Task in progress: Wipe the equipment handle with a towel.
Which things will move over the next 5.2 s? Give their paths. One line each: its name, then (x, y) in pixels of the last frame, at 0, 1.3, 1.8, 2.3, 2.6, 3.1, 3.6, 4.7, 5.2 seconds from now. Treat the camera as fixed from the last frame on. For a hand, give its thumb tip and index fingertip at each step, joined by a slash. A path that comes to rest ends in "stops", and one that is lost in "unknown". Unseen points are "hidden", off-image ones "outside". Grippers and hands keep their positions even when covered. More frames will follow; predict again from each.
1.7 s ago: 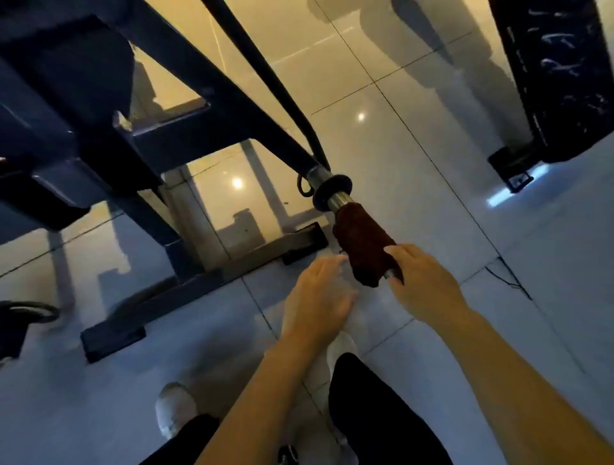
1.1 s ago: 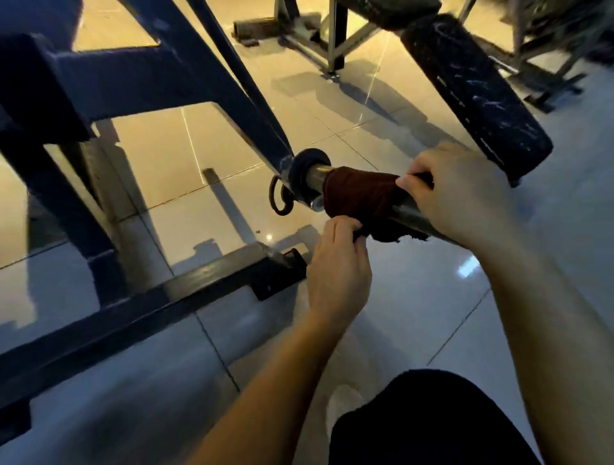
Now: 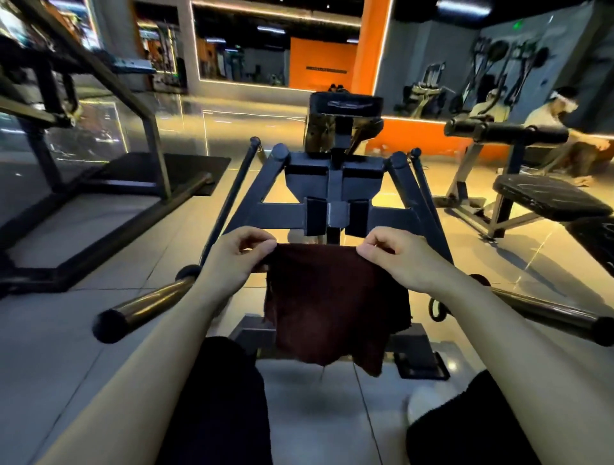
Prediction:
dark maroon towel: (332, 301) (329, 228) (334, 237) (348, 210) (352, 142) (353, 135) (325, 126) (371, 130) (342, 133)
left hand: (272, 241)/(278, 242) (289, 197)/(299, 195) (298, 219)/(301, 210) (302, 191)/(301, 188) (316, 138)/(315, 134) (298, 142)/(293, 132) (294, 147)/(289, 137) stops
right hand: (356, 242)/(358, 256) (362, 234)/(366, 232) (373, 226)/(371, 227) (381, 178)/(378, 175) (388, 88)/(389, 75) (355, 117)/(366, 96) (315, 110)/(322, 85) (353, 117)/(364, 94) (326, 113)/(329, 91)

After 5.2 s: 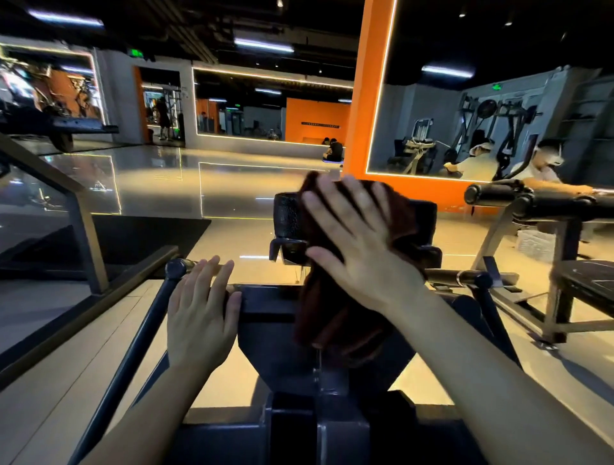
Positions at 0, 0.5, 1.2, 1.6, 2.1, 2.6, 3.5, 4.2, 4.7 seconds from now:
dark maroon towel: (347, 273) (298, 268) (331, 255) (388, 266) (317, 263) (386, 259) (321, 259) (316, 266) (393, 269)
right hand: (309, 238)/(315, 190) (253, 232)/(263, 177) (285, 210)/(295, 163) (393, 228)/(408, 186) (315, 223)/(316, 184) (308, 228)/(323, 183) (277, 227)/(265, 190) (281, 227)/(276, 183) (366, 220)/(377, 183)

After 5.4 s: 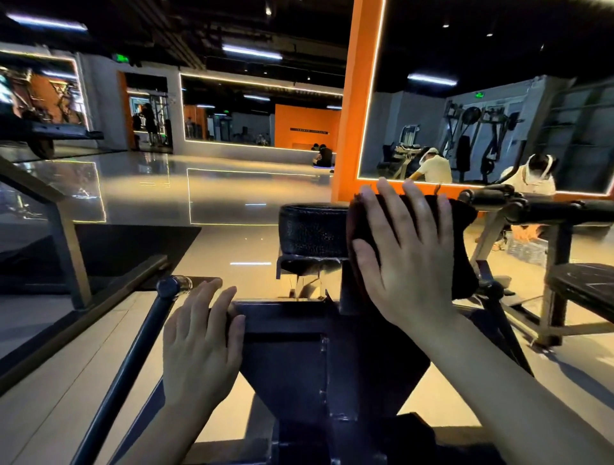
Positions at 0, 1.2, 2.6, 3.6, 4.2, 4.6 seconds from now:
dark maroon towel: (408, 273) (384, 294) (368, 287) (412, 254) (354, 251) (412, 263)
left hand: (238, 314)/(230, 290) (321, 230)/(322, 222) (341, 247)/(334, 240) (208, 290)/(206, 275) (218, 297)/(209, 272) (220, 299)/(214, 275)
right hand: (359, 230)/(369, 184) (421, 249)/(449, 194) (366, 277)/(387, 238) (401, 224)/(418, 198) (285, 230)/(297, 197) (372, 242)/(377, 207)

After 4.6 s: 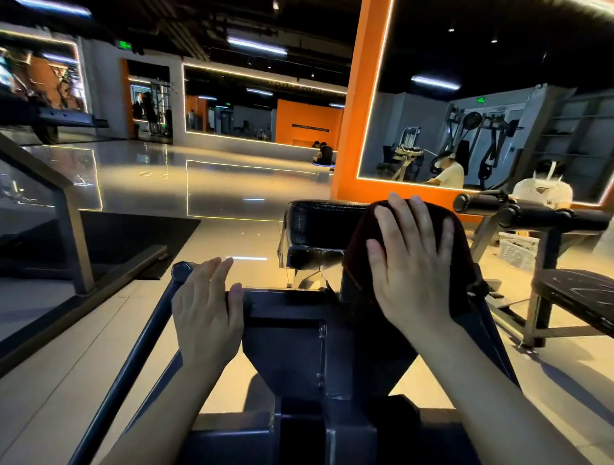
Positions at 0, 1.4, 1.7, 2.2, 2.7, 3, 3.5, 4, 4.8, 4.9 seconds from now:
dark maroon towel: (408, 257) (344, 253) (439, 269) (417, 265) (363, 249) (404, 302) outside hidden hidden hidden
left hand: (234, 283)/(228, 262) (247, 291)/(240, 274) (249, 292)/(243, 273) (250, 292)/(245, 273) (248, 291)/(240, 271) (248, 293)/(241, 278) outside unknown
right hand: (373, 238)/(380, 206) (309, 250)/(293, 212) (395, 245)/(413, 204) (408, 236)/(445, 204) (304, 238)/(301, 194) (389, 289)/(364, 248) outside/(324, 426) unknown

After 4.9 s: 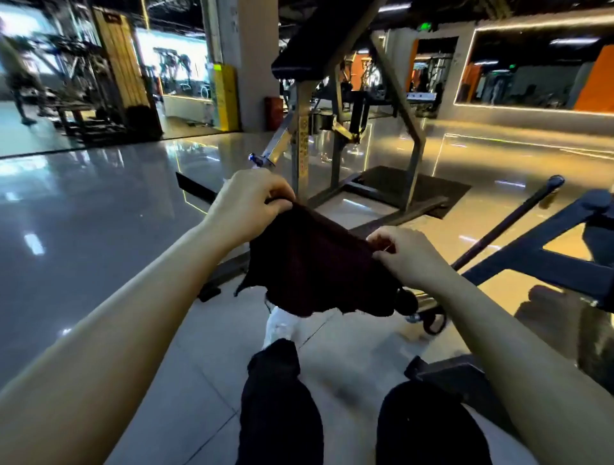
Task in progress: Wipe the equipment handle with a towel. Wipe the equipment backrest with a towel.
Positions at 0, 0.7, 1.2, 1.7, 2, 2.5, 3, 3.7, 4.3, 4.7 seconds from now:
dark maroon towel: (319, 265) (303, 221) (331, 171) (371, 162) (406, 167) (463, 159) (534, 164) (596, 169) outside outside
left hand: (290, 201)/(295, 198) (288, 177)/(290, 177) (347, 126)/(349, 126) (375, 124)/(377, 123) (401, 133)/(402, 133) (465, 132)/(466, 132) (537, 140)/(545, 137) (610, 164)/(612, 164) outside outside
right hand: (371, 249)/(363, 243) (351, 211)/(349, 210) (349, 195)/(360, 193) (397, 185)/(408, 175) (443, 167)/(448, 160) (501, 156)/(505, 147) (579, 155)/(579, 153) outside outside outside

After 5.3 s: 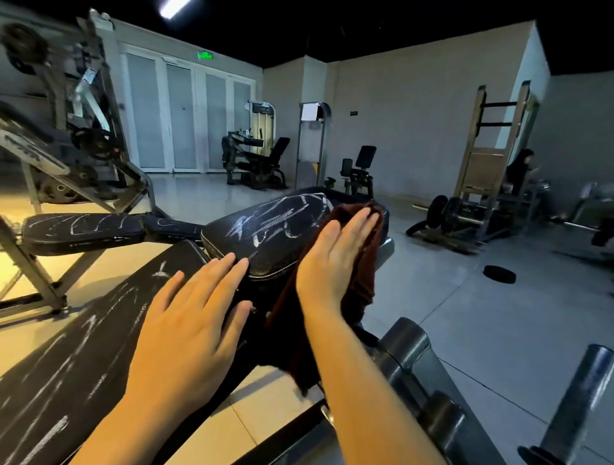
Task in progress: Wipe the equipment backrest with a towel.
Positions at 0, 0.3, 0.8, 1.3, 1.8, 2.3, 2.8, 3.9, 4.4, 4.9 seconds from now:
dark maroon towel: (328, 283) (360, 275) (376, 257) (317, 286) (360, 266) (369, 268) (310, 299) (325, 295) (364, 272) (334, 287)
left hand: (247, 301)/(243, 263) (238, 295)/(244, 264) (230, 294)/(242, 269) (229, 294)/(239, 271) (226, 294)/(237, 275) (226, 295)/(243, 276) (223, 294)/(235, 273) (225, 298)/(228, 279) (227, 296)/(229, 289) (227, 298)/(230, 291)
right hand: (334, 220)/(368, 204) (370, 209)/(401, 203) (384, 191)/(397, 179) (286, 272)/(318, 231) (345, 238)/(354, 213) (356, 236)/(363, 211) (286, 282)/(276, 247) (283, 272)/(278, 243) (352, 229)/(354, 211) (313, 255)/(307, 229)

